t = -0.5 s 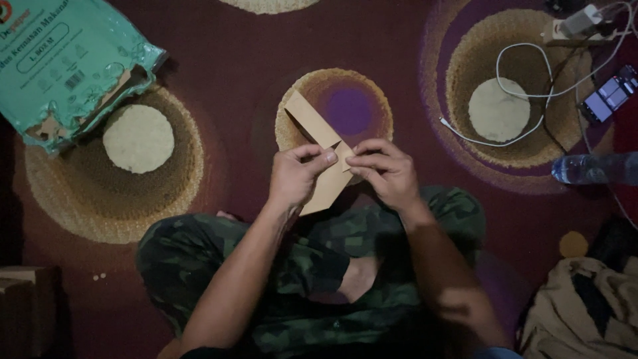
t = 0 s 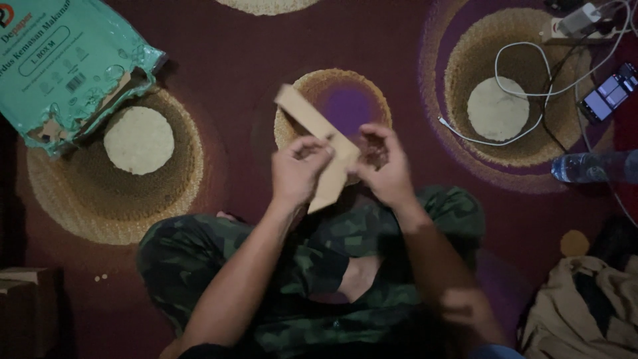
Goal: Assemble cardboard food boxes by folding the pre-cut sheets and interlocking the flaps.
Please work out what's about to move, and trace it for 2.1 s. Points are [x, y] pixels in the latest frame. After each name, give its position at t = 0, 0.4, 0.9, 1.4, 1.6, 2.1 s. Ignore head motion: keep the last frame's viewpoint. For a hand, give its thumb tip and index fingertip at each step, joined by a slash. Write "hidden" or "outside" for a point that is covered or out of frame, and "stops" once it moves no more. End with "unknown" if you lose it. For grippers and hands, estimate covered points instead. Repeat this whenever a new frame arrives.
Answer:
brown cardboard food box: [325, 146] [283, 121] [283, 120] [302, 124] [302, 126] [299, 118]
left hand: [331, 149]/[322, 141] [327, 142]/[306, 127] [315, 139]/[317, 126] [334, 152]/[336, 145] [338, 151]/[337, 145] [345, 150]/[331, 159]
right hand: [346, 162]/[364, 130] [317, 188]/[335, 147] [345, 167]/[339, 140] [347, 162]/[363, 156] [351, 159]/[368, 159] [343, 162]/[360, 157]

